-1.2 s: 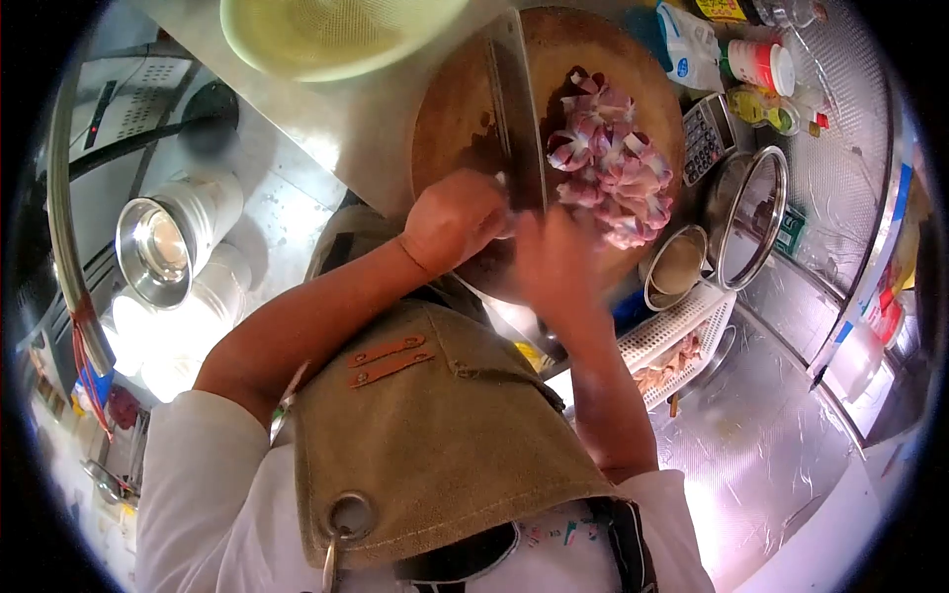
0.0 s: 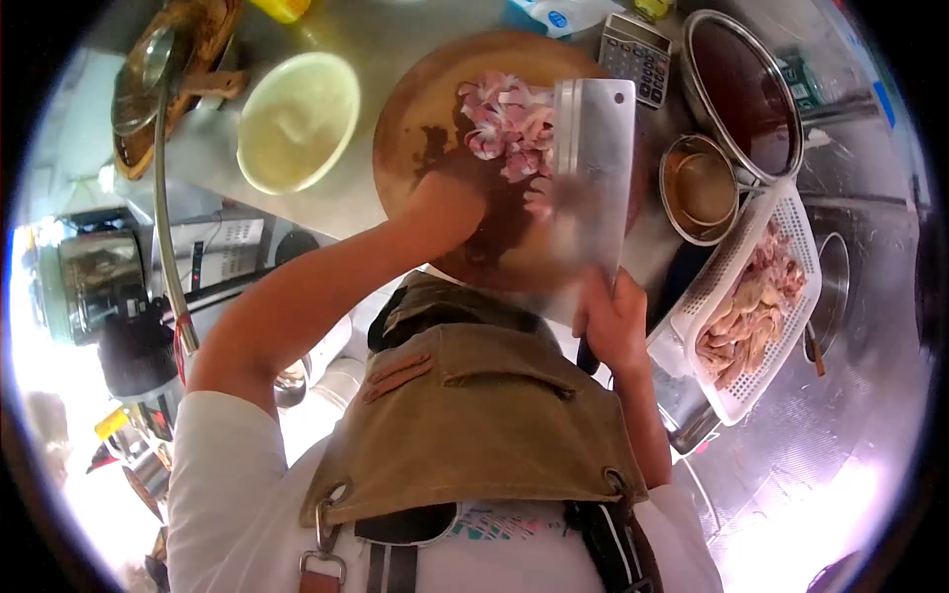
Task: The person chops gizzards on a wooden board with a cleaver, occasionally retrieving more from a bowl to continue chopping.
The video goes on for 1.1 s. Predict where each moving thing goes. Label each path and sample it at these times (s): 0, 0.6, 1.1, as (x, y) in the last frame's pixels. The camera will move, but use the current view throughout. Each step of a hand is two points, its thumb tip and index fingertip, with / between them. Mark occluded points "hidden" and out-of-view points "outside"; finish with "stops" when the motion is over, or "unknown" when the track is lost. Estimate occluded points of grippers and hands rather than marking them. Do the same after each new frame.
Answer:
steel cleaver: (593, 181) (512, 160) (445, 141)
raw gizzard piece: (538, 199) (463, 218) (434, 206)
left hand: (465, 223)/(467, 210) (455, 234)/(433, 233) (444, 208)/(442, 196)
right hand: (587, 271)/(585, 292) (530, 250)/(543, 267) (470, 210)/(495, 220)

